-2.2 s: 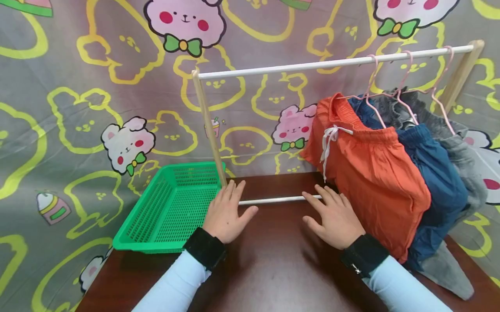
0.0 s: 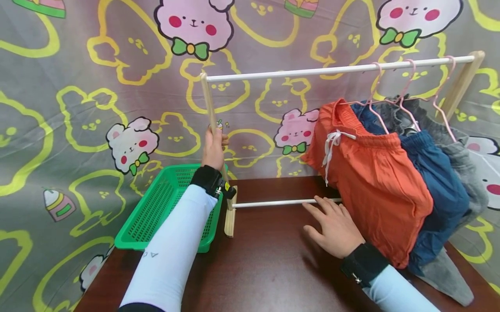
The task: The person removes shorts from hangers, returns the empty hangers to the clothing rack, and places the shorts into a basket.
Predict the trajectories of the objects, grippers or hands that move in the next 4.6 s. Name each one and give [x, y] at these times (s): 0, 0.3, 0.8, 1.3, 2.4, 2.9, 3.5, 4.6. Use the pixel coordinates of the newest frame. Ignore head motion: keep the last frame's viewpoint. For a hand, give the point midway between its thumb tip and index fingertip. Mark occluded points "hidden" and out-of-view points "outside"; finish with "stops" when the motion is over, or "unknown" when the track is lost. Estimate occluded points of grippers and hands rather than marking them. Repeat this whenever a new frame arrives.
orange shorts with white drawstring: [374, 182] [374, 182] [374, 182] [374, 182] [374, 182] [374, 182] [362, 181] [352, 181]
right hand: [304, 217] [303, 216] [304, 215] [303, 214] [348, 173] [373, 156] [393, 145] [406, 139]

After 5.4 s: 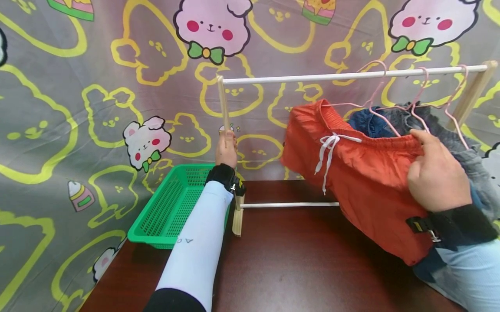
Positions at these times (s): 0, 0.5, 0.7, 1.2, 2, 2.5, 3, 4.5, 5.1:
orange shorts with white drawstring: [362, 179] [352, 189] [345, 193] [336, 204] [324, 216] [319, 221] [320, 221] [317, 222] [315, 223]
pink wire hanger: [371, 113] [354, 126] [346, 132] [330, 147] [312, 170] [303, 180] [304, 181] [308, 179] [308, 180]
left hand: [232, 133] [232, 133] [232, 133] [233, 133] [233, 134] [233, 133] [233, 134] [256, 179] [253, 189]
right hand: [422, 142] [405, 151] [398, 155] [387, 163] [366, 179] [357, 188] [360, 188] stops

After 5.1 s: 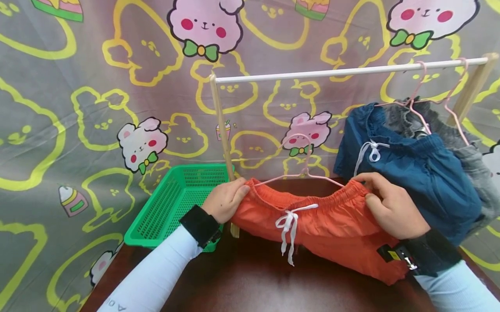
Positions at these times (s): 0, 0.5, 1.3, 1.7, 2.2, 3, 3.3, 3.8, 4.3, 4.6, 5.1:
orange shorts with white drawstring: [312, 224] [310, 229] [307, 235] [305, 235] [300, 234] [292, 232] [288, 231] [286, 225] [285, 223] stops
pink wire hanger: [305, 179] [302, 178] [289, 186] [290, 188] [291, 188] [280, 183] [278, 183] [274, 180] [269, 178] [263, 174] [260, 173]
left hand: [249, 190] [251, 190] [269, 190] [273, 191] [271, 192] [260, 185] [256, 184] [255, 183] [252, 181] [247, 179] [243, 177]
right hand: [361, 188] [355, 191] [340, 197] [335, 198] [328, 198] [340, 208] [344, 213] [359, 217] [360, 213] [360, 214] [358, 216]

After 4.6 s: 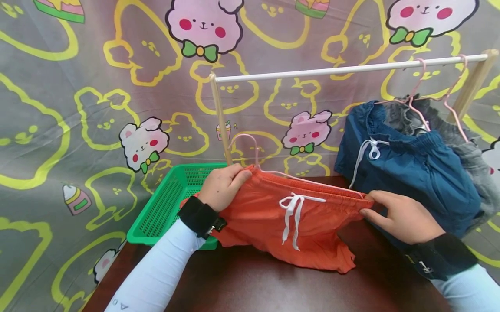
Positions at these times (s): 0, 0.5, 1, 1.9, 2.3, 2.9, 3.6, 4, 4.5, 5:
orange shorts with white drawstring: [284, 218] [283, 219] [281, 221] [278, 227] [272, 231] [271, 233] stops
pink wire hanger: [263, 172] [261, 171] [262, 170] [269, 177] [270, 181] [272, 185] [274, 188] [277, 192] stops
left hand: [247, 177] [244, 175] [246, 172] [252, 178] [252, 180] [253, 181] [256, 184] [258, 185] [256, 187] [252, 187]
right hand: [361, 211] [358, 213] [349, 218] [333, 231] [335, 229] [349, 203] [333, 199] [334, 202] [339, 202] [344, 202]

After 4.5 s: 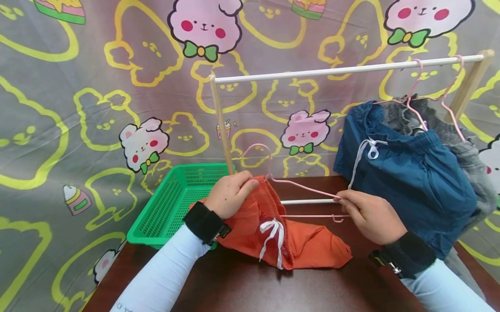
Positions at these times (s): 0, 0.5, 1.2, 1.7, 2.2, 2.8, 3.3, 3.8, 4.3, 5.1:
pink wire hanger: [277, 192] [278, 193] [285, 191] [295, 185] [302, 185] [303, 184] [303, 185] [304, 186] [313, 182] [318, 166]
left hand: [255, 187] [251, 187] [244, 186] [236, 184] [226, 192] [228, 203] [243, 184] [237, 193] [233, 193] [241, 192]
right hand: [338, 201] [343, 201] [356, 195] [368, 190] [376, 189] [381, 189] [381, 190] [384, 189] [393, 188] [393, 184]

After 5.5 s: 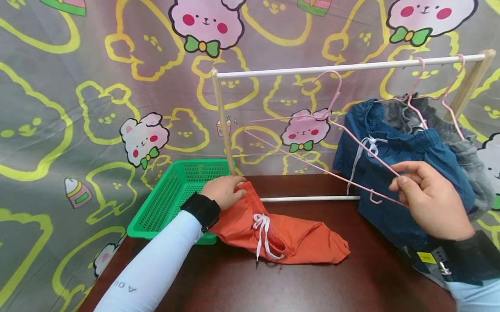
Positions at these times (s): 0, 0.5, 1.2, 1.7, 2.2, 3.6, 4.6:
pink wire hanger: [324, 145] [336, 125] [331, 133] stops
left hand: [245, 187] [245, 186] [241, 186] [225, 191] [195, 201] [167, 208] [167, 209]
right hand: [398, 171] [385, 163] [371, 167] [372, 174] [372, 175] [361, 195] [297, 214]

